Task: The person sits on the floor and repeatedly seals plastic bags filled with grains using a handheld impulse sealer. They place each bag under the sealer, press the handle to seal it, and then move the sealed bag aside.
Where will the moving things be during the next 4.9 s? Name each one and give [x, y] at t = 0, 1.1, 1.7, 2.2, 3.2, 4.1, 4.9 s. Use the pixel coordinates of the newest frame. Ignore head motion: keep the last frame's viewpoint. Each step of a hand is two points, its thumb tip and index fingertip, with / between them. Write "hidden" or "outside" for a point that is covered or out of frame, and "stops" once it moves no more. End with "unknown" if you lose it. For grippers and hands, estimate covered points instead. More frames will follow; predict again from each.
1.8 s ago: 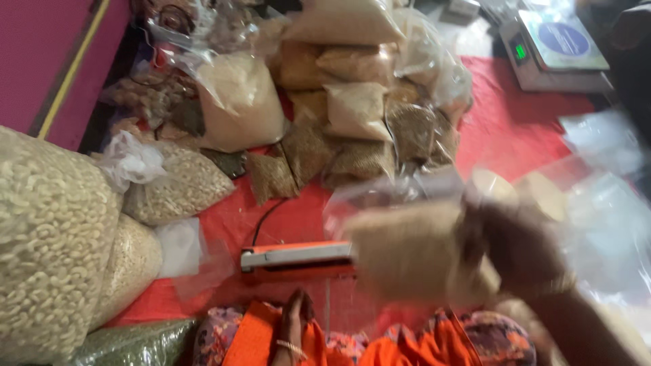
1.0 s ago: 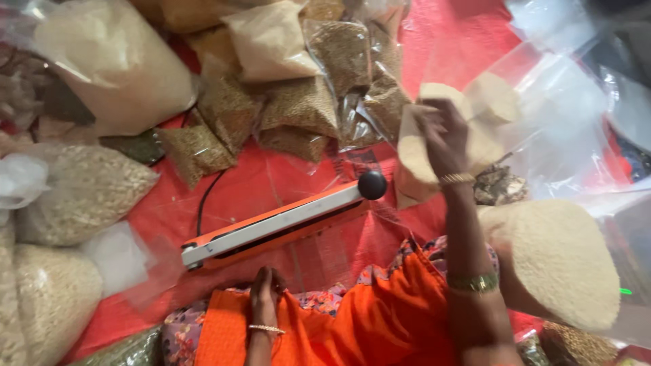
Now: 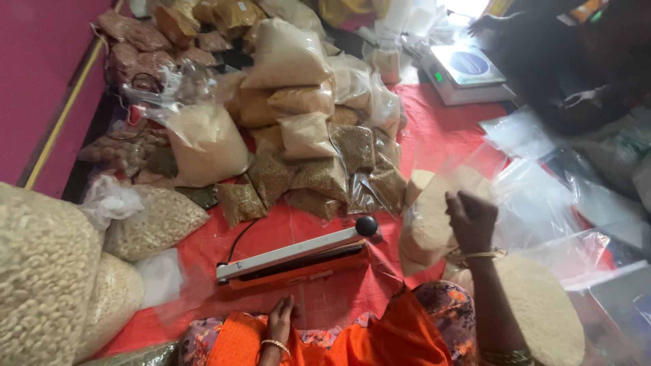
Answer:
small labelled bag of pale grain: [427, 226] [310, 312] [308, 313] [318, 315] [323, 302] [324, 313] [321, 304]
left hand: [292, 286]/[299, 297] [282, 302]/[280, 291] [278, 312]/[279, 310] [280, 304]/[282, 309] [283, 275]/[284, 284] [279, 290]/[281, 297] [318, 300]/[312, 298]
right hand: [451, 193]/[448, 205] [337, 305]/[338, 299] [340, 321]/[336, 304] [358, 283]/[357, 286] [356, 262]/[358, 268] [359, 244]/[359, 238] [353, 239]/[355, 237]

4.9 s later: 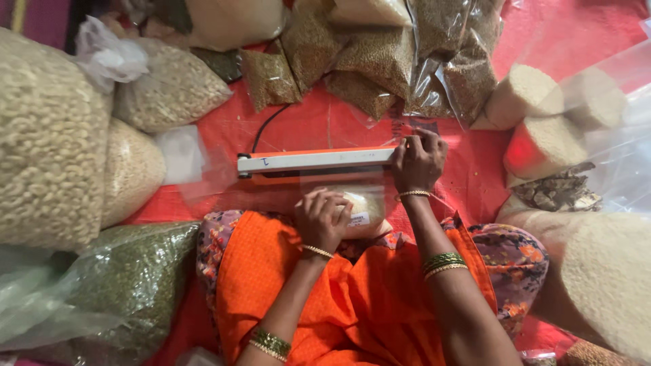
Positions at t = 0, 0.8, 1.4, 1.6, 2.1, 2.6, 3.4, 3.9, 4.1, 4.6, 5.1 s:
orange and grey impulse sealer: [320, 163] [330, 153] [327, 156] [325, 160] [327, 157] [332, 160] stops
small labelled bag of pale grain: [353, 210] [357, 200] [360, 201] [360, 207] [353, 200] [352, 197] [353, 205] [418, 207] [520, 64] hidden hidden
left hand: [349, 204]/[343, 201] [361, 190]/[355, 179] [363, 191]/[349, 179] [354, 195]/[349, 188] [309, 173]/[300, 169] [311, 150]/[307, 158] [262, 206]/[243, 193] [250, 205]/[246, 207] [256, 205]/[248, 207] [252, 213]/[243, 211] [239, 210]/[231, 215]
right hand: [404, 142]/[407, 140] [372, 148]/[381, 152] [432, 142]/[439, 123] [412, 138]/[412, 125] [411, 139]/[414, 115] [392, 171]/[401, 171] [393, 181]/[390, 185] [512, 141]/[510, 148] outside outside [564, 122]/[596, 125]

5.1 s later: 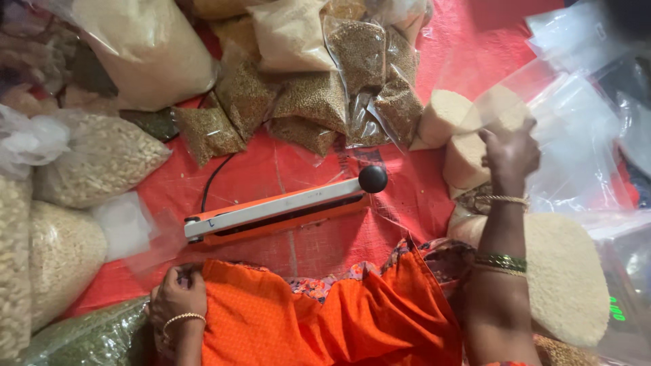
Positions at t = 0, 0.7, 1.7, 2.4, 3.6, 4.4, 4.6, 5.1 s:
small clear bag of pale grain: [470, 161] [496, 183] [297, 264] [299, 265] [303, 252] [315, 235] stops
left hand: [195, 268]/[187, 274] [197, 255]/[190, 258] [199, 262]/[190, 255] [271, 259]/[269, 256] [273, 251]/[268, 253] [269, 218]/[265, 226] [269, 219]/[265, 228] [265, 209]/[266, 220]
right hand: [481, 132]/[507, 131] [587, 135]/[589, 146] [361, 274]/[362, 253] [334, 264]/[332, 256] [352, 239]/[348, 241] [352, 203]/[355, 208] [353, 203]/[355, 208] [358, 189]/[360, 191]

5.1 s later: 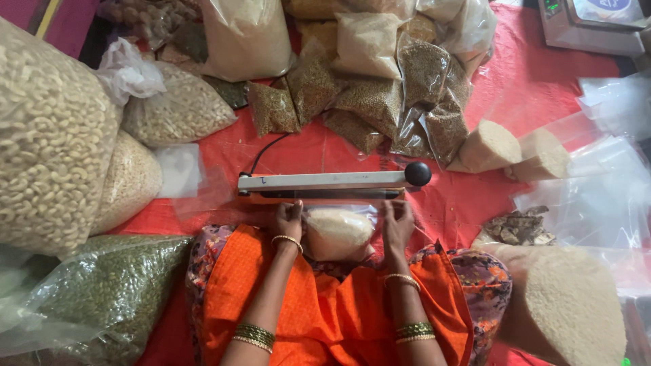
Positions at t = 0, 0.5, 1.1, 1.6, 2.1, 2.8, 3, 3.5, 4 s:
left hand: [301, 196]/[298, 206] [298, 203]/[297, 214] [297, 218]/[294, 217] [339, 227]/[331, 218] [346, 226]/[338, 213] [346, 223]/[338, 207] [345, 227]/[334, 214] [306, 199]/[294, 196] [295, 189]/[290, 194]
right hand: [392, 197]/[392, 201] [399, 174]/[400, 171] [399, 183]/[400, 176] [397, 172]/[398, 167] [371, 194]/[375, 190] [415, 182]/[420, 165] [388, 176]/[392, 167] [416, 176]/[421, 157] [368, 206]/[381, 201]

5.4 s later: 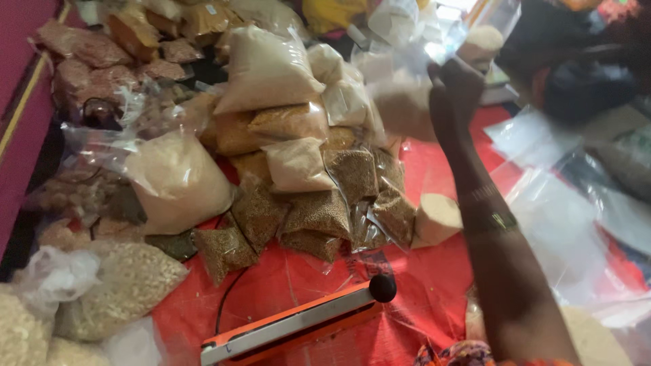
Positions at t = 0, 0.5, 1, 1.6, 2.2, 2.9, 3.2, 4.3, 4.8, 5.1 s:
small clear bag of pale grain: [436, 220] [437, 218] [436, 219] [451, 347] outside outside [324, 363] [331, 357] stops
right hand: [427, 88]/[423, 86] [420, 208]/[434, 193] [443, 194]/[446, 206] [483, 253]/[486, 266] outside/[381, 340] [373, 349]/[371, 352] [366, 310]/[366, 316] [361, 297]/[364, 301] [375, 292]/[383, 276] [363, 274]/[363, 265]

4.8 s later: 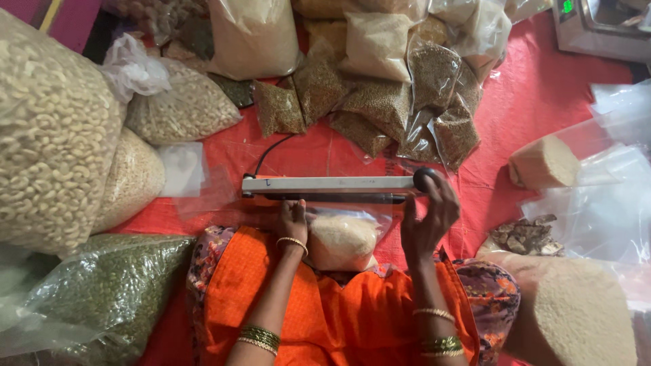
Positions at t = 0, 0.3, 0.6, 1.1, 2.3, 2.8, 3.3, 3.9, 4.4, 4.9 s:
small clear bag of pale grain: [343, 240] [341, 243] [345, 249] [341, 242] [345, 236] [347, 239] [339, 239] [332, 236] [434, 244] [520, 102]
left hand: [302, 197]/[302, 204] [300, 198]/[300, 202] [299, 213]/[299, 215] [300, 215]/[297, 214] [341, 253]/[340, 205] [347, 254]/[321, 211] [301, 204]/[295, 206] [305, 192]/[297, 193] [237, 236]/[222, 229] [234, 220]/[228, 218]
right hand: [411, 193]/[425, 183] [401, 181]/[404, 173] [405, 189]/[405, 180] [400, 182]/[404, 178] [360, 209]/[360, 192] [405, 179]/[405, 172] [409, 178]/[406, 167] [371, 200]/[368, 210] [488, 234]/[481, 242] [529, 108]/[552, 91]

